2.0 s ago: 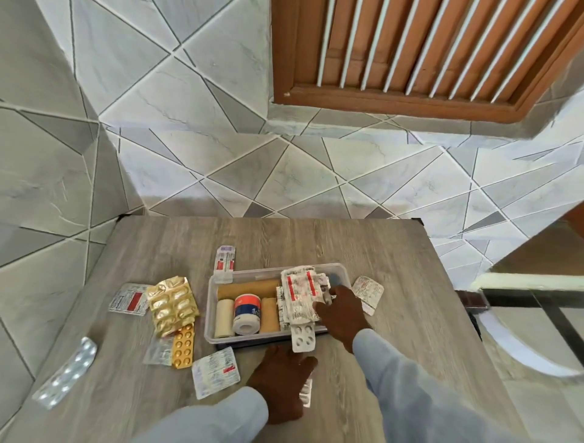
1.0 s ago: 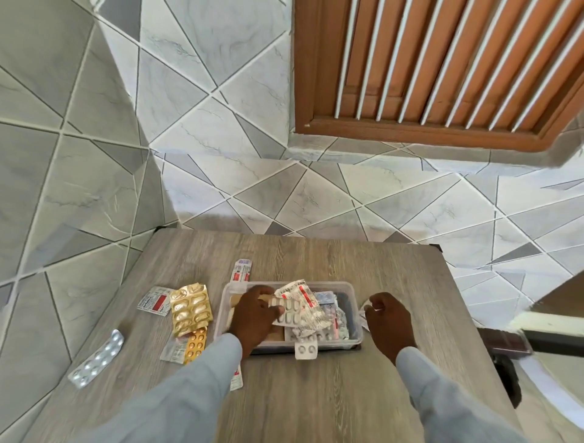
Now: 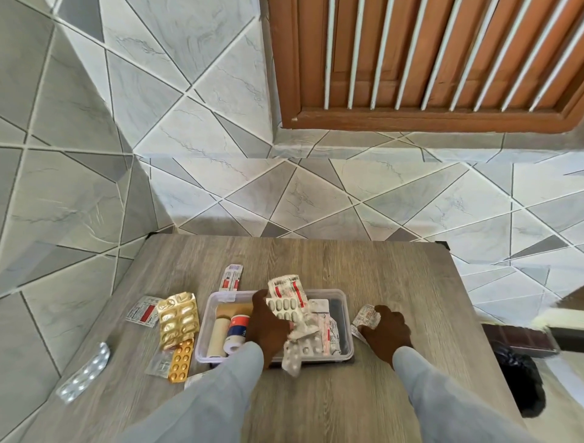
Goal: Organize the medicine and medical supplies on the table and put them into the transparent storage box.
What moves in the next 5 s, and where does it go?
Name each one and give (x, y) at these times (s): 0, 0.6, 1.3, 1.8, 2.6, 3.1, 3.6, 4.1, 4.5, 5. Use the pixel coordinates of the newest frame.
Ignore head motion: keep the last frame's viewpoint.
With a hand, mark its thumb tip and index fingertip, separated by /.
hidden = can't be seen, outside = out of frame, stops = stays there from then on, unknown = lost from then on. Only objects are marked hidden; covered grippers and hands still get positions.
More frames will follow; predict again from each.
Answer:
long silver blister strip: (84, 374) (84, 374) (84, 374) (84, 374) (84, 374) (84, 374) (84, 374) (98, 352) (103, 382) (225, 326)
silver printed blister pack: (193, 380) (193, 380) (193, 380) (193, 380) (193, 380) (193, 380) (184, 401) (193, 398) (171, 410) (287, 309)
white printed blister pack: (365, 321) (366, 323) (365, 327) (371, 293) (279, 309) (271, 311) stops
blister pack of white oval pills: (285, 308) (289, 330) (292, 332) (296, 347) (289, 353) stops
white foil pack with red stripes: (288, 292) (317, 317) (321, 314) (320, 318) (314, 308) (322, 311) stops
left hand: (289, 322)/(276, 294) (281, 301)/(295, 303) (287, 294)/(293, 288) (288, 314)/(305, 293) (257, 317)/(262, 313) (167, 342)/(173, 340) (104, 384)/(106, 373) (91, 376)/(103, 349) (99, 367)/(103, 352) (213, 325)/(214, 309)
right hand: (360, 326)/(376, 308) (365, 326)/(378, 311) (358, 339)/(375, 304) (381, 283)/(380, 278) (317, 334)/(315, 310) (257, 350)/(258, 327) (194, 411)/(182, 373) (198, 400)/(198, 375) (174, 400)/(175, 382) (294, 311)/(286, 309)

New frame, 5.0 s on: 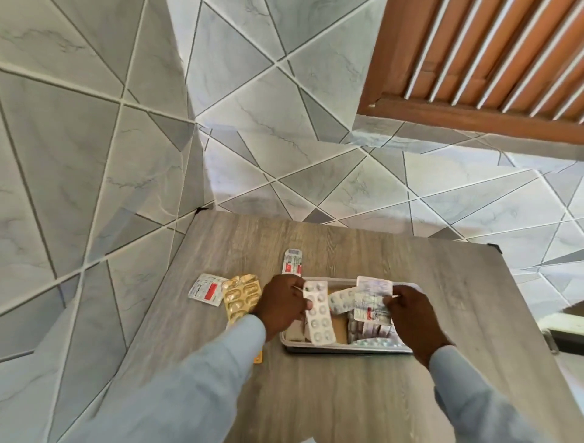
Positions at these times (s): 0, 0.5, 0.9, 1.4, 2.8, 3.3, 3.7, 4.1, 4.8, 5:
large gold blister pack: (242, 297) (242, 297) (242, 297) (240, 302) (396, 318) (380, 315) (376, 317) (391, 307) stops
orange blister strip with silver pack: (258, 356) (258, 356) (258, 356) (258, 356) (258, 356) (258, 356) (258, 356) (254, 340) (238, 325) (259, 303)
square silver pack with red label: (208, 289) (208, 289) (208, 294) (207, 302) (368, 310) (362, 313) (355, 305) stops
long silver blister strip: (318, 312) (335, 311) stops
silver printed blister pack: (373, 300) (363, 308) (366, 309) (366, 309) hidden hidden hidden hidden hidden hidden
narrow pill strip with red label: (292, 263) (292, 263) (292, 263) (292, 263) (292, 263) (292, 263) (292, 263) (291, 265) (293, 243) (321, 253)
left hand: (307, 310)/(308, 295) (325, 291)/(321, 275) (231, 296)/(226, 265) (216, 305)/(207, 288) (364, 312)/(363, 288) (359, 319)/(358, 296) (264, 289)/(253, 277) (264, 330)/(230, 297) (237, 308)/(234, 307) (259, 285)/(255, 274)
right hand: (385, 302)/(379, 300) (374, 301)/(378, 293) (259, 290)/(260, 271) (241, 308)/(258, 281) (398, 317)/(416, 290) (381, 315)/(388, 295) (372, 290)/(380, 285) (290, 257)/(298, 245) (290, 239)/(291, 242) (322, 246)/(319, 250)

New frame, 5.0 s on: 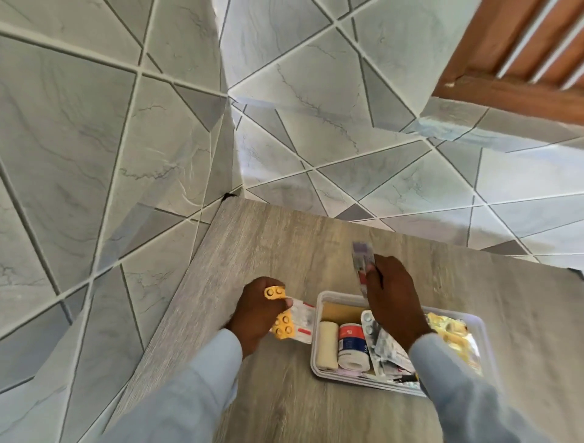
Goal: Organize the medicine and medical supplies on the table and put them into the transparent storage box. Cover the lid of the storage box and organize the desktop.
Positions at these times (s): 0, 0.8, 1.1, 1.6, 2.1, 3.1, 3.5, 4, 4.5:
transparent storage box: (403, 347) (403, 347) (403, 347) (394, 353) (390, 342) (450, 339) (378, 356) (388, 415) (388, 415)
dark gray lid: (365, 369) (365, 369) (365, 369) (366, 359) (352, 352) (262, 290) (284, 271) (320, 314) (351, 329)
orange blister strip with silver pack: (287, 316) (337, 311) (338, 313) (345, 303) (345, 303) (345, 303) (345, 303) hidden hidden
narrow pill strip with red label: (363, 265) (340, 320) (331, 342) (354, 331) (354, 331) (354, 331) (354, 331) hidden hidden
left hand: (290, 302)/(287, 289) (339, 329)/(342, 322) (324, 341)/(333, 320) (316, 337)/(323, 312) (303, 342)/(312, 349) (250, 281)/(229, 268) (377, 289)/(393, 283) (490, 422)/(486, 386) (291, 342)/(290, 339)
right hand: (371, 265)/(366, 269) (373, 361)/(370, 352) (362, 384)/(353, 380) (458, 378)/(458, 364) (487, 365)/(479, 376) (563, 374)/(554, 384) (477, 377)/(470, 382) (443, 354)/(426, 346) (469, 363)/(453, 346)

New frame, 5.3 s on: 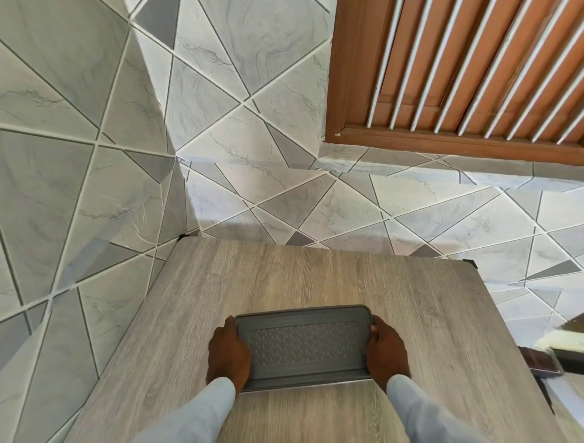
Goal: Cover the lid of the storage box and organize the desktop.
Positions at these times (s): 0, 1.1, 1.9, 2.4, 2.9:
dark gray lid: (306, 347) (301, 331) (300, 331) (300, 306) (300, 303)
left hand: (233, 337)/(230, 317) (294, 325)/(284, 294) (281, 327)/(265, 294) (286, 297)/(273, 270) (296, 297)/(287, 270)
right hand: (377, 326)/(371, 317) (316, 330)/(334, 300) (319, 323)/(344, 299) (314, 293)/(335, 272) (305, 297)/(323, 272)

